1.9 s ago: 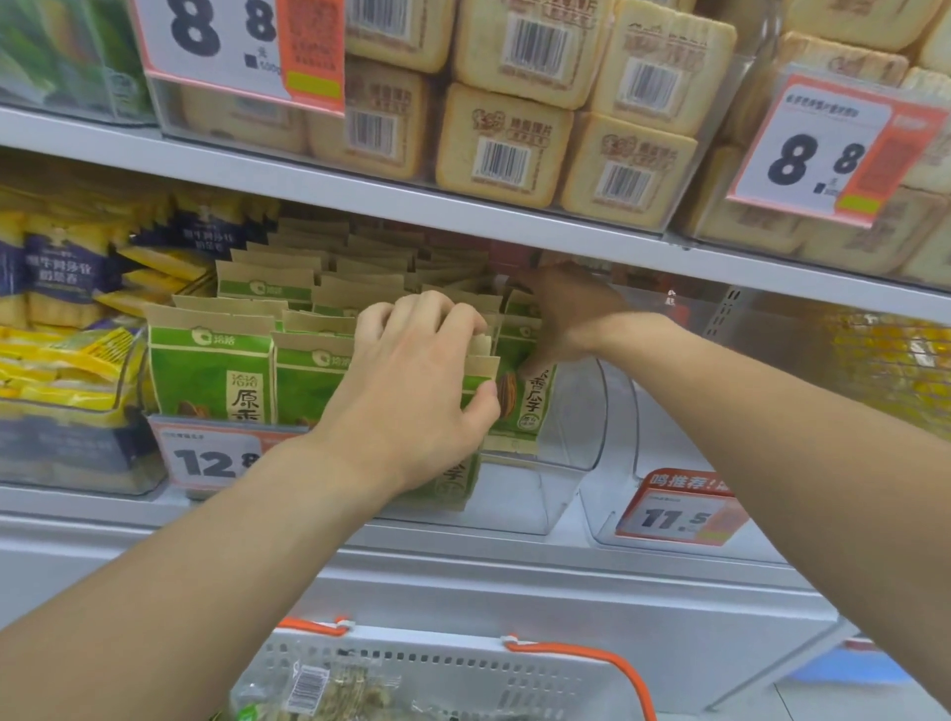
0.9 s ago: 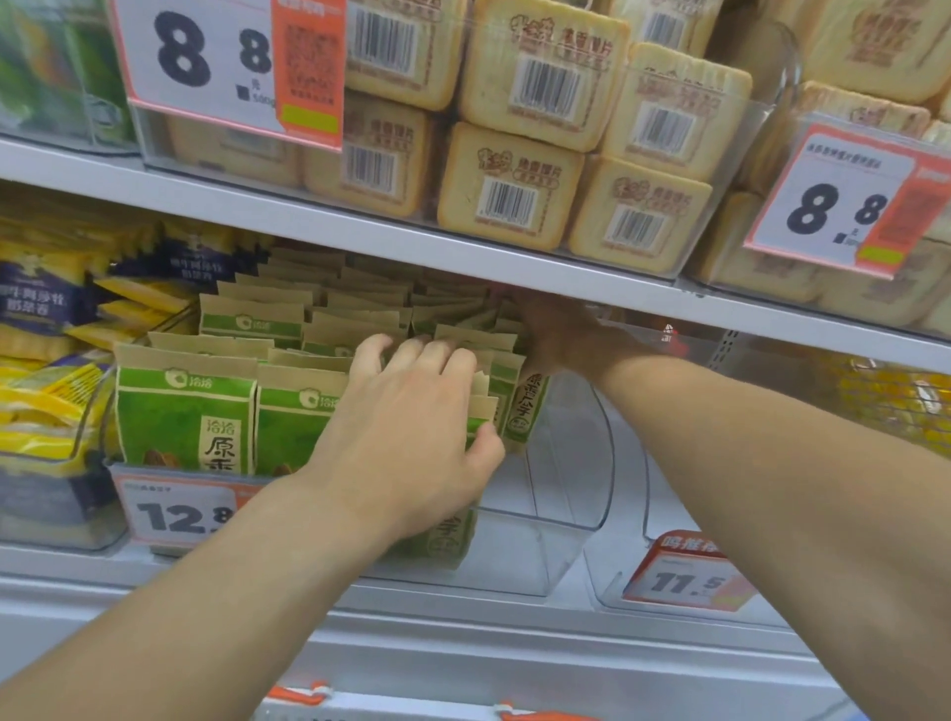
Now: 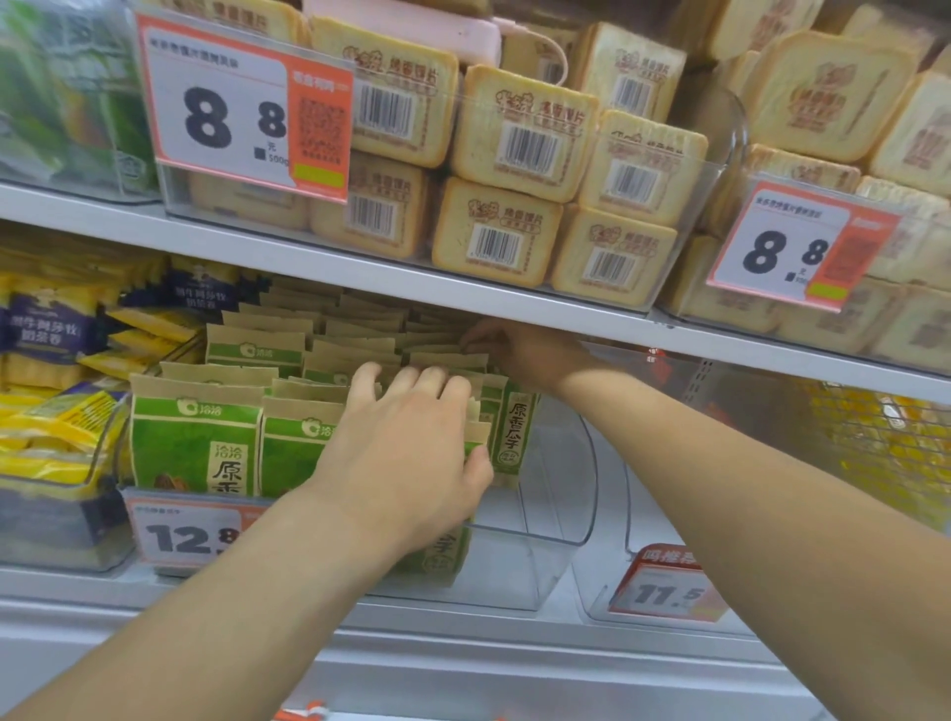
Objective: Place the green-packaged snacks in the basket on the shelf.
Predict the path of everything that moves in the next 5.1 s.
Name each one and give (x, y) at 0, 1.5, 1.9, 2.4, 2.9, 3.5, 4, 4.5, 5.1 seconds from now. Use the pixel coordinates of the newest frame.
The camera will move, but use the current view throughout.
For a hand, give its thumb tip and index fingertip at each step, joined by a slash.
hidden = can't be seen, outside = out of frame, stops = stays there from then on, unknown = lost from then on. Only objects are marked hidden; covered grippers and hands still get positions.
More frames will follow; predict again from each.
green sunflower seed packet: (511, 419) (514, 419) (524, 446) stops
green sunflower seed packet: hidden hidden hidden outside outside outside outside outside (684, 410)
green sunflower seed packet: hidden hidden hidden outside outside outside outside outside (739, 480)
left hand: (492, 431)/(473, 397) (496, 431)/(469, 391) (504, 448)/(482, 401) outside outside outside outside outside/(455, 697) (403, 562)/(424, 463)
right hand: (484, 345)/(465, 350) (526, 361)/(533, 334) (579, 447)/(582, 409) outside outside outside outside outside/(518, 595) (672, 485)/(724, 407)

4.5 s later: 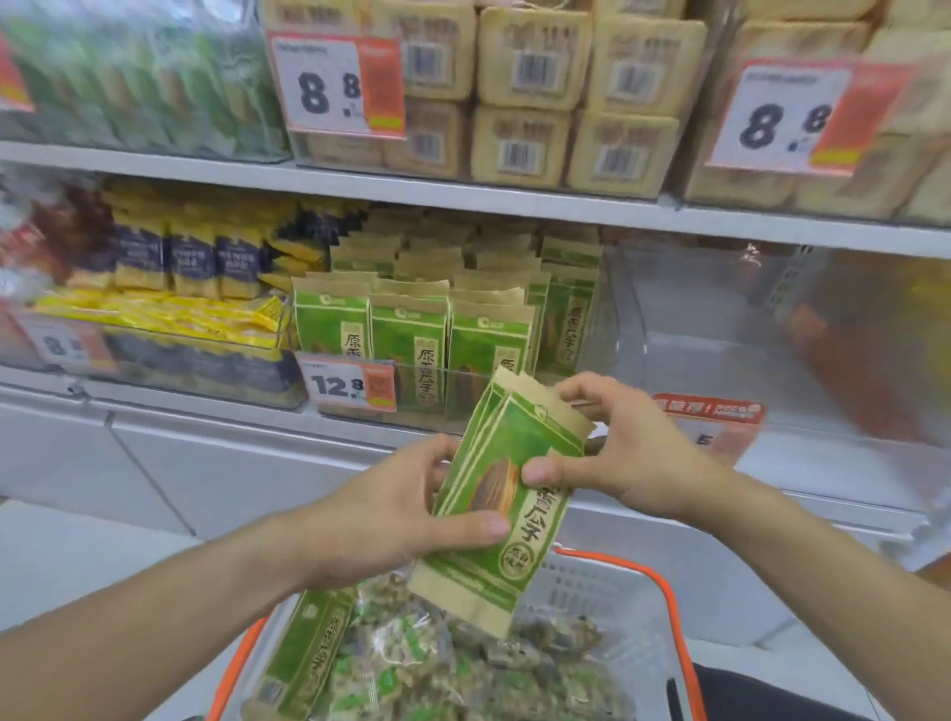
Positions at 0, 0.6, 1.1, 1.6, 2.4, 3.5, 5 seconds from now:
green sunflower seed packet: (478, 483) (611, 256) (544, 336) (543, 318) (541, 331) (539, 303) (535, 310)
green sunflower seed packet: (502, 502) (636, 297) (564, 351) (564, 336) (561, 346) (567, 324) (560, 330)
left hand: (502, 529)/(491, 467) (457, 388)/(469, 325) (454, 400)/(473, 320) (492, 324)/(494, 271) (519, 307)/(506, 264) (510, 313)/(504, 280) (508, 313)/(501, 286)
right hand: (521, 482)/(532, 408) (634, 324)/(670, 261) (565, 351)/(566, 291) (549, 338)/(562, 301) (548, 349)/(537, 305) (561, 327)/(552, 288) (573, 299)/(568, 292)

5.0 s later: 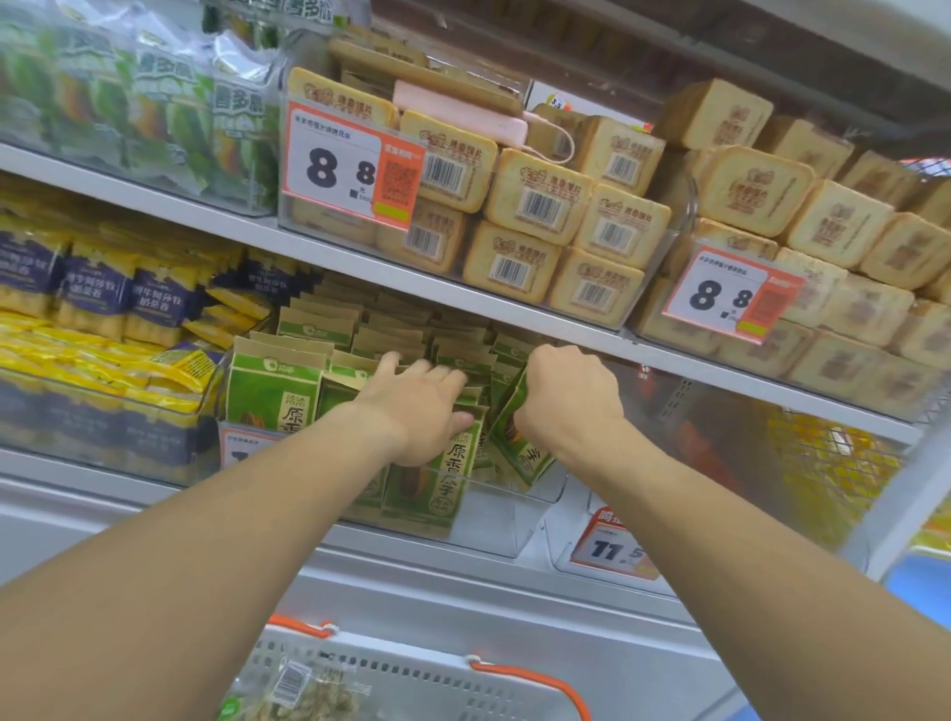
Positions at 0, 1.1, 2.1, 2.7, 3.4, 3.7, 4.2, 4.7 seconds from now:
green sunflower seed packet: (525, 434) (509, 440) (506, 432) (497, 476) stops
left hand: (471, 408)/(462, 378) (476, 409)/(468, 371) (479, 408)/(477, 373) (499, 467)/(508, 448) outside outside outside outside
right hand: (539, 405)/(541, 400) (497, 440)/(503, 391) (492, 414)/(523, 343) (550, 548)/(548, 534) outside outside outside (510, 703)/outside

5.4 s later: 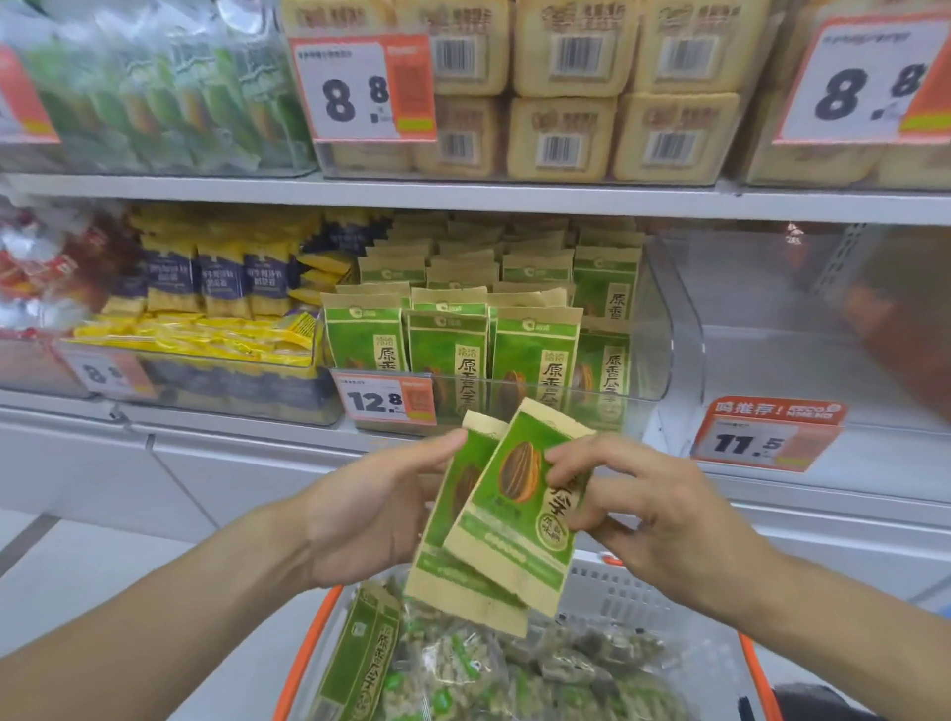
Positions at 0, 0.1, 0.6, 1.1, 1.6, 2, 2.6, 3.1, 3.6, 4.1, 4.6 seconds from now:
green sunflower seed packet: (465, 532) (483, 546) (552, 510) (675, 270) (608, 360) (607, 368) (602, 375) (601, 372) (604, 378) (604, 371) (608, 338)
green sunflower seed packet: (523, 502) (505, 518) (575, 538) (682, 307) (608, 374) (606, 384) (601, 390) (601, 388) (603, 392) (604, 388) (611, 353)
left hand: (473, 450)/(506, 478) (507, 468)/(518, 495) (570, 530)/(573, 458) (532, 411)/(546, 321) (526, 430)/(540, 346) (525, 436)/(539, 356) (529, 435)/(543, 354) stops
right hand: (564, 512)/(574, 525) (556, 526)/(555, 541) (600, 571)/(573, 485) (688, 335)/(683, 264) (599, 359)/(610, 324) (594, 351)/(609, 306) (590, 352)/(616, 319) (595, 375)/(609, 336) (606, 360)/(601, 325) (608, 365)/(608, 334) (597, 354)/(610, 305)

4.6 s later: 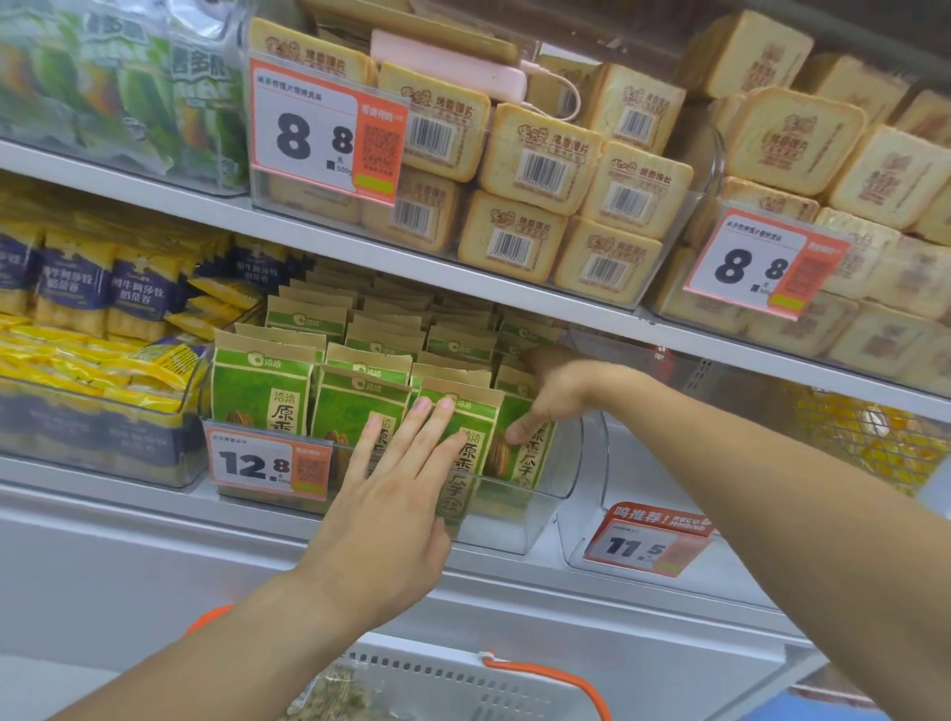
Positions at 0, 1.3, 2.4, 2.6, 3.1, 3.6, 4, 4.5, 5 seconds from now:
left hand: (439, 522)/(463, 433) (442, 517)/(465, 429) (429, 518)/(460, 458) (392, 542)/(411, 508) outside outside outside outside outside
right hand: (508, 440)/(523, 391) (513, 432)/(521, 349) (515, 413)/(537, 355) (527, 478)/(533, 434) outside outside outside outside outside

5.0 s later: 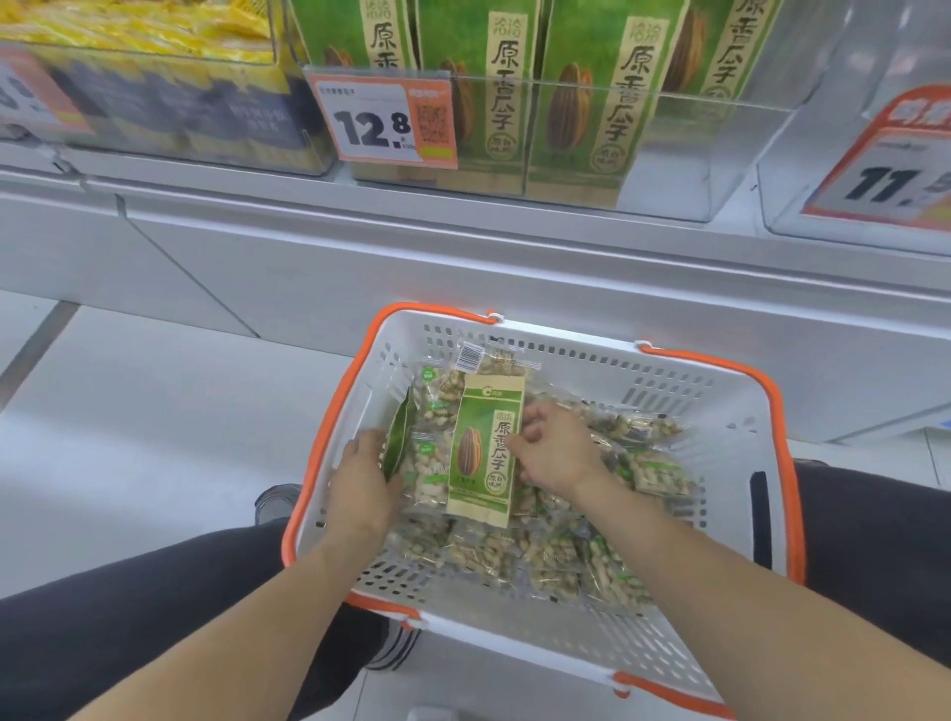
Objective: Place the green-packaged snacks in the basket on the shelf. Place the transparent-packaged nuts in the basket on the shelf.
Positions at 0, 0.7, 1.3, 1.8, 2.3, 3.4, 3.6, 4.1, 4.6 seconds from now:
green sunflower seed packet: (486, 447) (502, 449) (481, 329) (591, 223) outside (724, 55) stops
green sunflower seed packet: (398, 434) (443, 472) (390, 357) (566, 156) outside hidden hidden hidden hidden
clear bag of nuts with green label: (486, 440) (486, 440) (486, 440) (486, 440) (486, 440) (486, 440) (486, 440) (510, 439) (519, 405)
left hand: (398, 473)/(386, 433) (452, 471)/(412, 454) (427, 322)/(426, 326) (641, 198)/(580, 142) (598, 133)/outside (569, 164)/(585, 117) (551, 320)/(546, 301) (515, 454)/(477, 411) (496, 419)/(464, 435)
right hand: (506, 435)/(510, 427) (519, 437)/(522, 429) (510, 306)/(513, 302) (615, 190)/(666, 112) outside (722, 70)/(721, 12) (633, 340)/(624, 315) (549, 428)/(548, 372) (570, 370)/(585, 358)

